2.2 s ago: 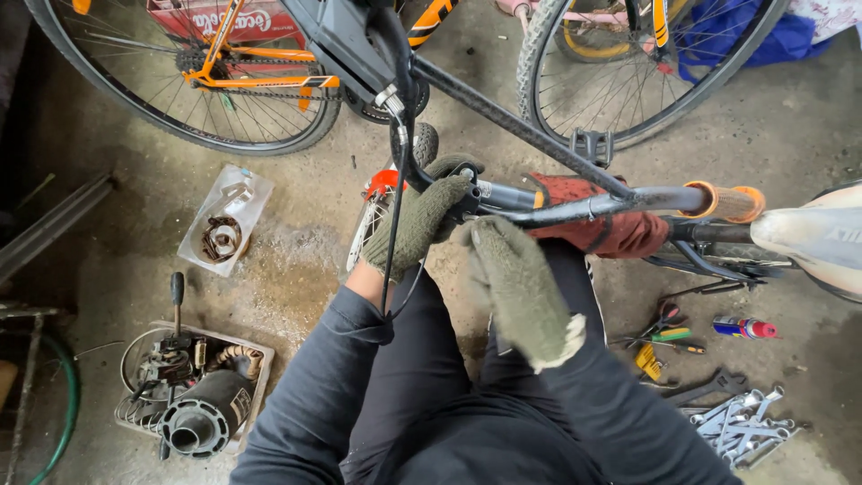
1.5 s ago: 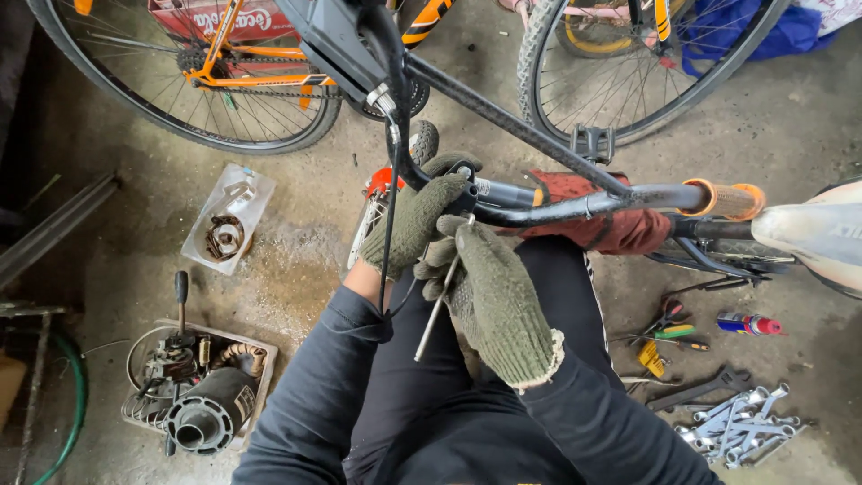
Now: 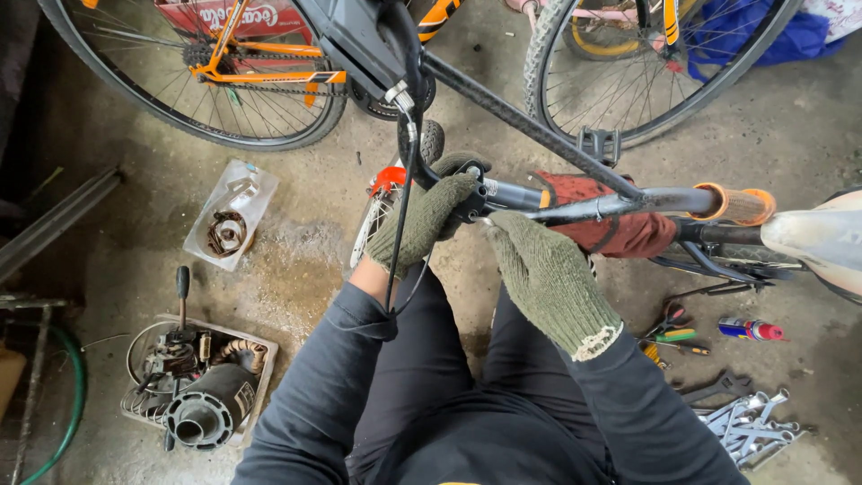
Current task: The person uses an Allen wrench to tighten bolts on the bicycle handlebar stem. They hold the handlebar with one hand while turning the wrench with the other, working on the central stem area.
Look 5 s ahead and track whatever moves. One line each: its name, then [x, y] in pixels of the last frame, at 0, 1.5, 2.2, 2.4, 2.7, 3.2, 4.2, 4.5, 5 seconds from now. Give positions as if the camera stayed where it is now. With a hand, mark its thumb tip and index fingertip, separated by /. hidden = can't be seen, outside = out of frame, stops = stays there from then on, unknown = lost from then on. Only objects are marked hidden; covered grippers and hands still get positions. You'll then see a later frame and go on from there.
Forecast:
silver Allen wrench: [488, 222] [487, 220] [437, 289] [443, 290] [475, 244] [500, 220] [483, 216] [477, 217] [498, 254]
right hand: [496, 243]/[493, 217] [491, 238]/[494, 218] [477, 236]/[453, 218] [477, 242]/[442, 226] [464, 264]/[468, 253] [498, 236]/[499, 238] [485, 240]/[476, 255] [474, 226]/[462, 243] [501, 298]/[494, 290]

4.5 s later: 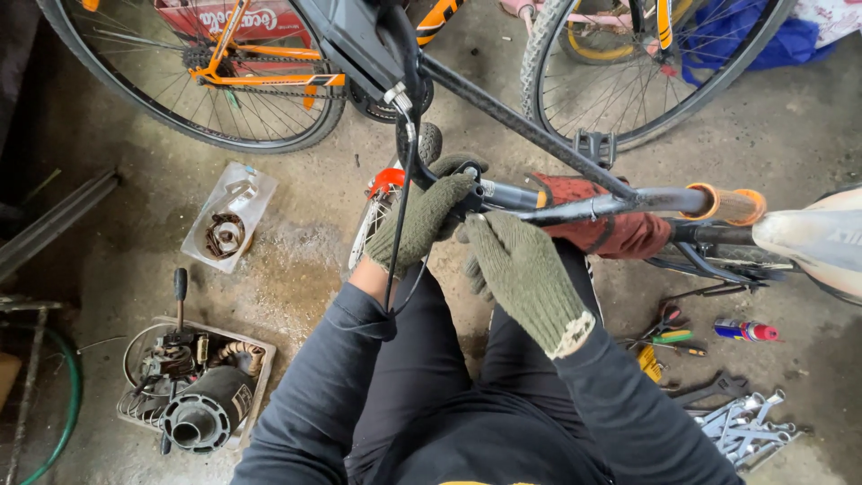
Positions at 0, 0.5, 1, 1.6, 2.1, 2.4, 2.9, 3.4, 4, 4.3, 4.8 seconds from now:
silver Allen wrench: [477, 218] [497, 255] [420, 267] [520, 232] [504, 235] [503, 235] [503, 228] [493, 238] [452, 287] [492, 234] [501, 231]
right hand: [473, 227]/[462, 244] [500, 299]/[494, 290] [410, 275]/[391, 281] [514, 270]/[511, 231] [517, 266]/[514, 236] [521, 265]/[511, 232] [512, 256]/[522, 242] [505, 272]/[495, 255] [454, 278]/[429, 283] [491, 273]/[492, 244] [514, 260]/[507, 227]

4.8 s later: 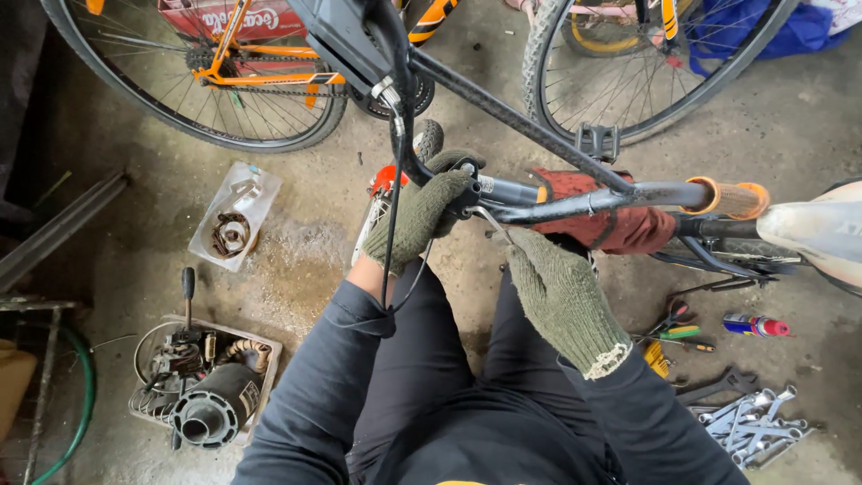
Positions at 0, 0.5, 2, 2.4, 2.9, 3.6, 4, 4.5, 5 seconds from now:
silver Allen wrench: [498, 228] [497, 228] [432, 278] [494, 232] [498, 224] [495, 221] [490, 229] [500, 229] [492, 237]
right hand: [512, 257]/[504, 224] [518, 260]/[512, 232] [442, 266]/[410, 265] [502, 265]/[493, 237] [516, 254]/[510, 218] [512, 246]/[503, 209] [505, 259]/[499, 221] [501, 259]/[506, 229] [494, 266]/[474, 264]

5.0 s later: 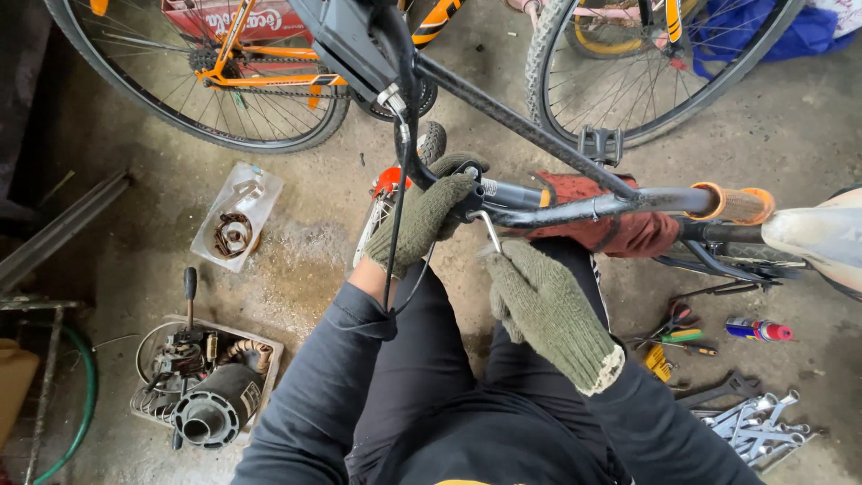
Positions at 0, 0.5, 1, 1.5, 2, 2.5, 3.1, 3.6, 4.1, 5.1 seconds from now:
silver Allen wrench: [494, 238] [490, 241] [450, 284] [518, 230] [488, 218] [481, 217] [478, 216] [480, 217] [489, 257] [495, 233]
right hand: [496, 268]/[476, 266] [489, 266]/[464, 264] [438, 260]/[420, 277] [518, 265]/[524, 214] [500, 258]/[496, 219] [507, 257]/[489, 211] [495, 261]/[488, 226] [471, 269]/[477, 235] [492, 298]/[489, 280] [494, 275]/[490, 243]

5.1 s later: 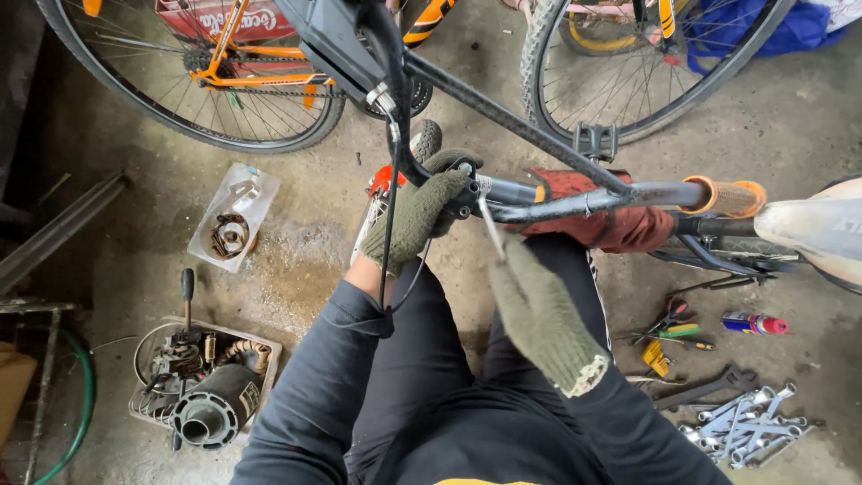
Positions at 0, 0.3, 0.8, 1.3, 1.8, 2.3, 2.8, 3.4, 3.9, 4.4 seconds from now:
silver Allen wrench: [493, 233] [494, 232] [494, 234] [499, 229] [503, 236] [503, 227] [496, 233] [500, 236] [478, 249] [452, 286]
right hand: [493, 275]/[489, 243] [511, 263]/[502, 242] [512, 274]/[502, 251] [514, 259]/[512, 234] [530, 286]/[513, 255] [531, 266]/[519, 236] [500, 265]/[506, 244] [510, 269]/[513, 244] [483, 285]/[457, 276] [455, 283]/[419, 281]

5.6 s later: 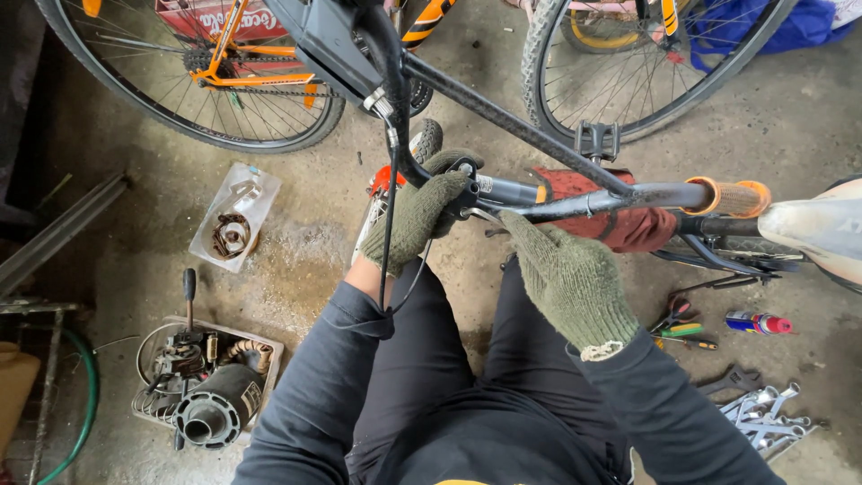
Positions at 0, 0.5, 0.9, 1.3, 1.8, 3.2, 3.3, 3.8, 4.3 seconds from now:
silver Allen wrench: [492, 218] [491, 220] [482, 226] [493, 230] [474, 239] [503, 239] [670, 212] [563, 193] [553, 176]
right hand: [522, 249]/[506, 211] [511, 247]/[508, 216] [508, 253]/[498, 224] [500, 259]/[500, 229] [475, 273]/[451, 254] [493, 303]/[489, 294] [603, 255]/[593, 237] [588, 190]/[599, 156] [585, 178]/[600, 165]

